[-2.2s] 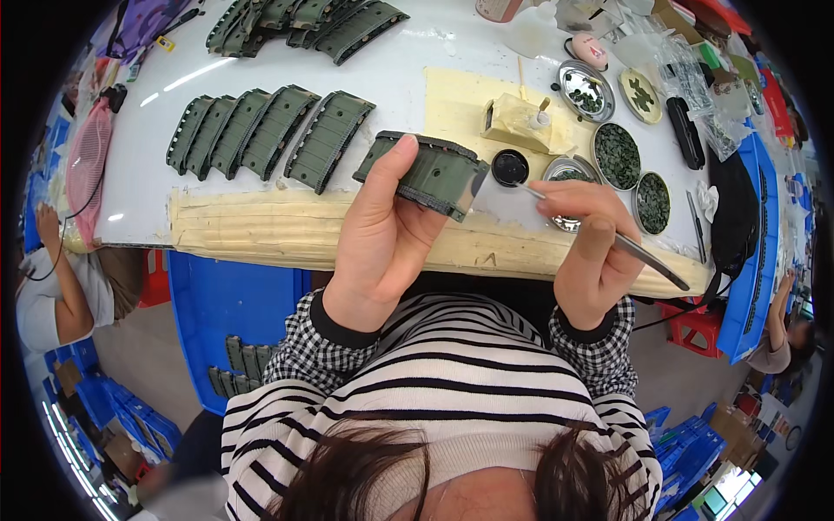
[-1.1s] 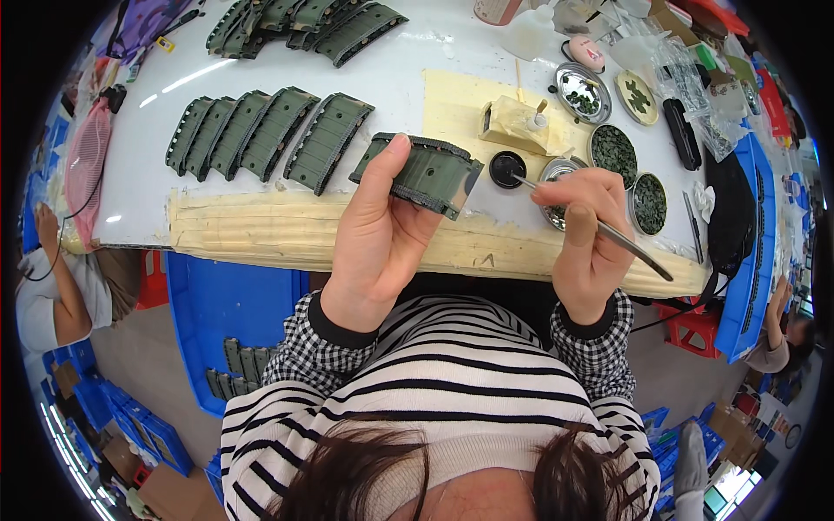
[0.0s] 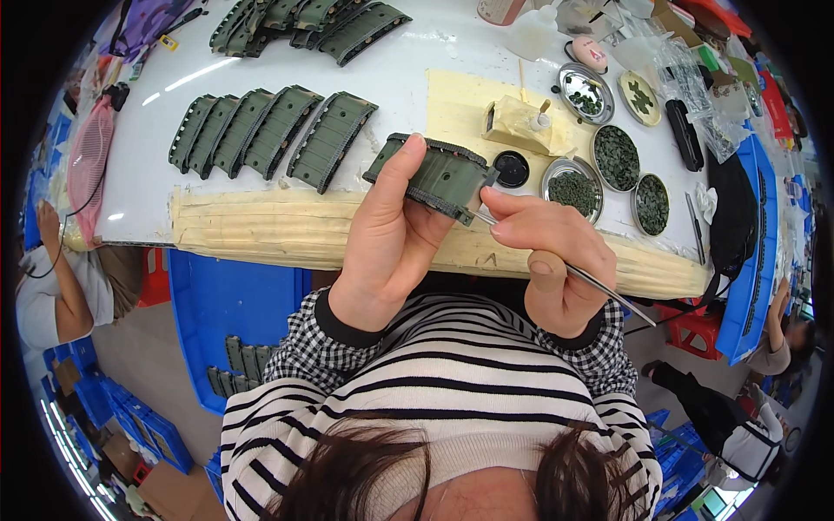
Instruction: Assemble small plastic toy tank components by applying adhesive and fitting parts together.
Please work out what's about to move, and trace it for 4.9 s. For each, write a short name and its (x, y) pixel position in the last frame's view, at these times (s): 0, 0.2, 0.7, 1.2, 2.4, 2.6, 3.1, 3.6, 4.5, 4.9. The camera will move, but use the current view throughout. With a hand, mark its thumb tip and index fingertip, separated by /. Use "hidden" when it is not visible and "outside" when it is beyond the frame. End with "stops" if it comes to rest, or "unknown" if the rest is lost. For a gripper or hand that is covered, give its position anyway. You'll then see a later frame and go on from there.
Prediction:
camouflage green tank chassis: (434, 177) (433, 177) (433, 179) (433, 179) (419, 136) (427, 141) (542, 270) (510, 252) (502, 202) (498, 201)
metal tweezers: (567, 267) (566, 270) (566, 270) (568, 269) (619, 263) (621, 269) (628, 284) (626, 224) (616, 163) (664, 218)
left hand: (404, 138)/(434, 142) (400, 142)/(432, 145) (403, 142)/(431, 145) (405, 143)/(433, 146) (355, 122)/(450, 133) (361, 125)/(454, 135) (499, 260)/(520, 225) (517, 283)/(521, 211) (506, 230)/(506, 172) (502, 231)/(499, 168)
right hand: (506, 252)/(501, 227) (522, 254)/(501, 229) (504, 253)/(502, 230) (505, 259)/(505, 229) (614, 269)/(590, 227) (588, 268)/(581, 223) (545, 297)/(613, 242) (646, 173)/(639, 163) (617, 150)/(622, 149) (638, 176)/(639, 159)

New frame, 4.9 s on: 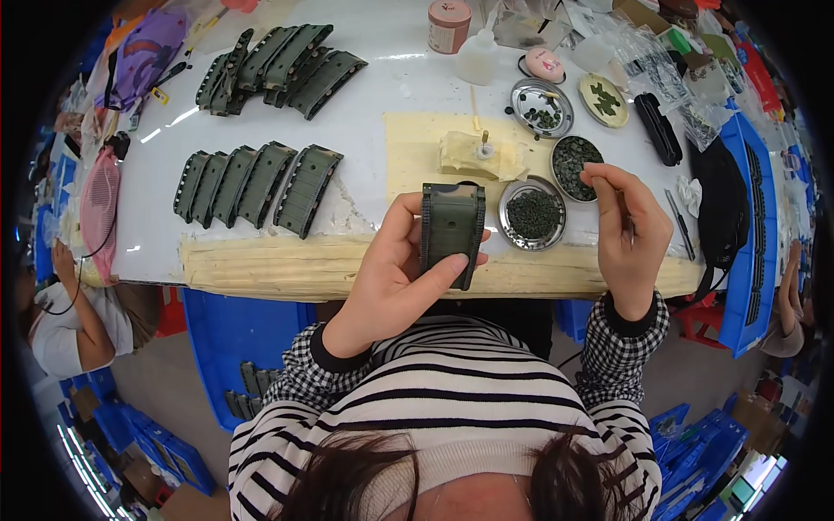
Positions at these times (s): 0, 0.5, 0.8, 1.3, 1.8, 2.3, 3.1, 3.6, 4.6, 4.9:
camouflage green tank chassis: (452, 232) (465, 236) (441, 228) (433, 231) (448, 239) (447, 242) (455, 248) (433, 239) stops
metal tweezers: (628, 224) (528, 320) (526, 324) (536, 317) (522, 283) (529, 293) (528, 285) (581, 253) (640, 214) (641, 211)
left hand: (458, 259)/(451, 201) (456, 247)/(485, 254) (451, 241)/(471, 243) (447, 253)/(465, 219) (450, 263)/(390, 172) (449, 261)/(392, 176) (454, 265)/(402, 181) (442, 253)/(411, 179) (448, 258)/(428, 187) (444, 259)/(424, 189)
right hand: (598, 185)/(595, 169) (478, 267)/(470, 247) (475, 263)/(469, 237) (494, 242)/(494, 223) (496, 220)/(495, 196) (487, 237)/(488, 208) (490, 239)/(495, 207) (650, 189)/(654, 183) (624, 209)/(631, 205) (625, 205)/(633, 204)

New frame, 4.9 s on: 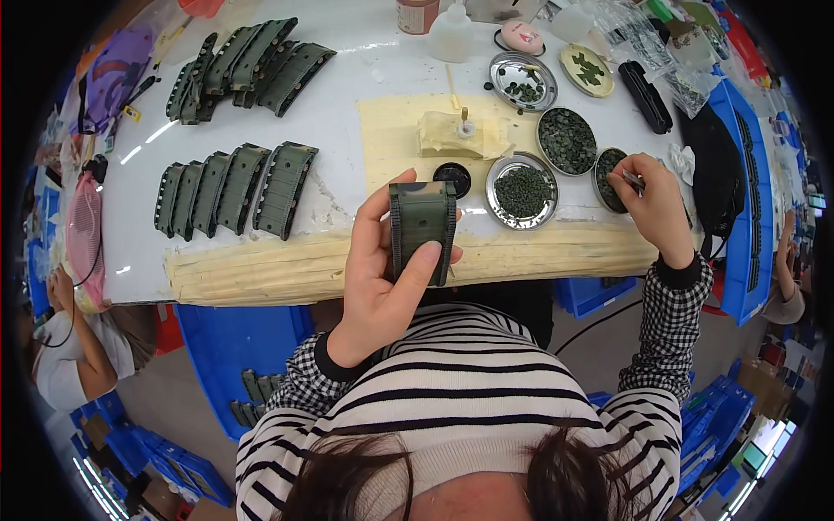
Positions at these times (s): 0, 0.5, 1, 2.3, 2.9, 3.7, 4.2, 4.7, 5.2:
camouflage green tank chassis: (422, 231) (409, 224) (430, 220) (436, 225) (442, 227) (440, 220) (414, 235) (418, 253) (421, 258)
metal tweezers: (633, 181) (662, 197) (541, 246) (533, 276) (502, 278) (535, 281) (524, 142) (603, 212) (579, 199)
thin glue applicator needle: (464, 116) (464, 116) (464, 116) (464, 116) (464, 116) (464, 116) (464, 116) (484, 166) (467, 181)
small green plastic wheel: hidden (620, 170) hidden (462, 195) (439, 201) hidden hidden hidden hidden
left hand: (432, 247)/(404, 176) (421, 240)/(383, 165) (430, 223)/(457, 224) (431, 235)/(401, 161) (441, 257)/(422, 174) (440, 245)/(416, 169) (410, 226)/(418, 181) (388, 214)/(439, 183) (392, 221)/(445, 192)
right hand: (617, 176)/(625, 175) (622, 179)/(624, 166) (457, 229)/(455, 213) (478, 215)/(481, 194) (461, 220)/(459, 198) (459, 237)/(464, 192) (495, 118)/(490, 101) (514, 144)/(510, 134) (504, 156)/(486, 155)

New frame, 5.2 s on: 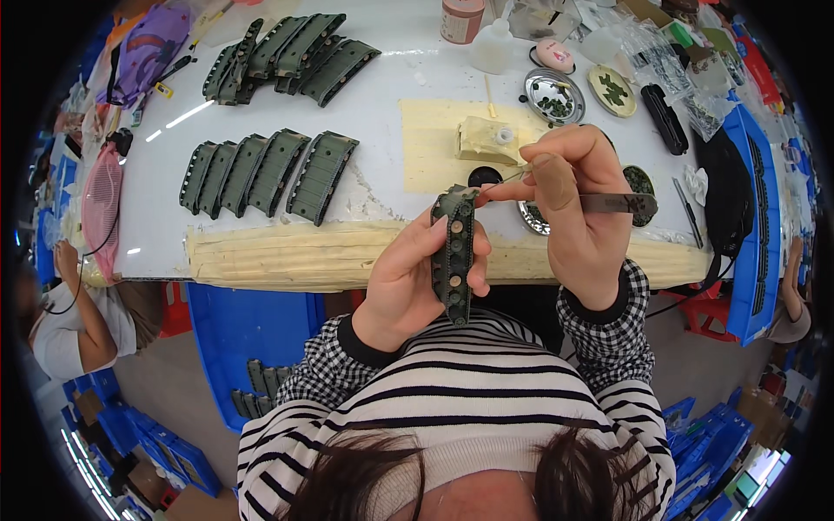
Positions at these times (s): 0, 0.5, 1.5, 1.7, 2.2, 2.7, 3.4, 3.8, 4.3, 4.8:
camouflage green tank chassis: (453, 253) (449, 242) (444, 234) (443, 235) (452, 224) (377, 210) (344, 192) (351, 194) (189, 376) (238, 375)
metal tweezers: (607, 203) (599, 172) (581, 224) (581, 225) (536, 162) (600, 201) hidden hidden hidden hidden
thin glue applicator needle: (511, 178) (530, 131) (498, 193) (497, 194) (506, 126) (507, 123) (507, 123) (507, 123) hidden hidden
pair of green tank chassis: (300, 176) (300, 176) (300, 176) (300, 176) (300, 176) (300, 176) (300, 176) (287, 175) (186, 365) (232, 366)
left hand: (430, 214)/(480, 192) (416, 207)/(462, 178) (466, 247)/(429, 172) (465, 247)/(428, 173) (415, 221)/(459, 189) (423, 229)/(369, 160) (375, 202)/(328, 167) (377, 204)/(340, 169) (215, 359)/(192, 361) (254, 370)/(238, 365)
right hand: (544, 160)/(526, 158) (545, 126)/(548, 124) (515, 175)/(507, 169) (516, 175)/(507, 169) (517, 125)/(522, 119) (554, 164)/(551, 143) (544, 191)/(538, 176) (553, 190)/(549, 184) (540, 186)/(530, 179) (527, 202)/(524, 194)

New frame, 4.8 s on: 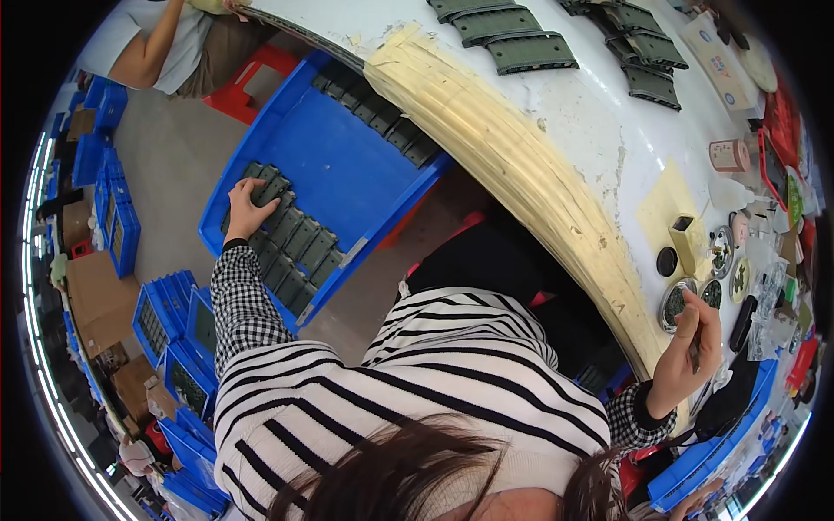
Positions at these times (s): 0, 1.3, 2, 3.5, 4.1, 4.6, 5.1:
camouflage green tank chassis: (272, 193) (277, 140) (278, 134) (278, 134) (278, 134) hidden hidden
three green tank chassis: (498, 26) (498, 26) (498, 26) (513, 27) (305, 159) (313, 154) (307, 161)
left hand: (274, 200)/(262, 183) (276, 153)/(268, 147) (292, 161)/(280, 144) (523, 76)/(521, 29) (326, 176)/(312, 150) (340, 173)/(304, 124) (323, 182)/(293, 140)
right hand: (692, 303)/(688, 295) (683, 306)/(679, 299) (674, 302)/(671, 293) (670, 317)/(674, 312) (666, 302)/(665, 294) (661, 302)/(661, 295) (661, 312)/(663, 306)

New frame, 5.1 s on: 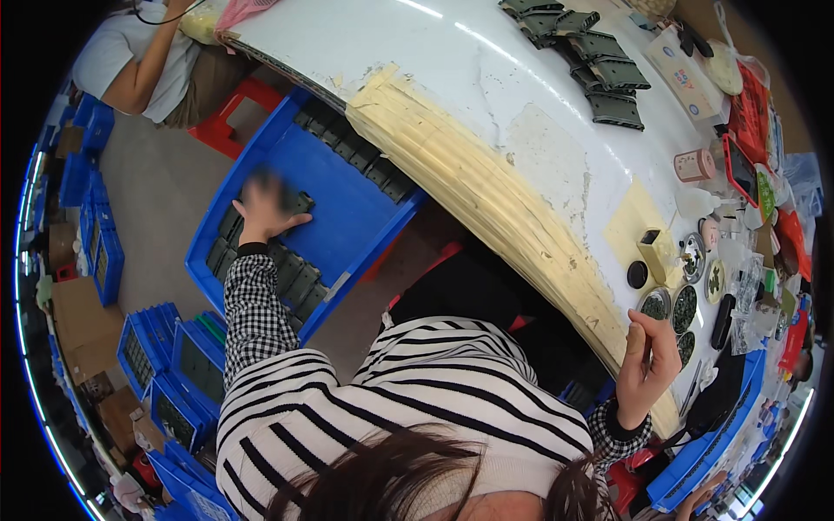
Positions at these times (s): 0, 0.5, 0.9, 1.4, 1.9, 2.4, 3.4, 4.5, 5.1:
green tank chassis: hidden hidden (298, 123) (298, 121) (320, 180) (357, 216) stops
bunch of green tank chassis: (611, 102) (611, 102) (611, 102) (611, 102) (611, 102) (611, 102) (611, 102) (614, 151) (609, 163)
left hand: (305, 219)/(275, 176) (333, 128)/(329, 111) (297, 118)/(288, 121) (292, 107)/(292, 106) (325, 159)/(325, 150) (366, 209)/(367, 187) (371, 181)/(359, 179) (628, 146)/(635, 171) (618, 148)/(632, 201)

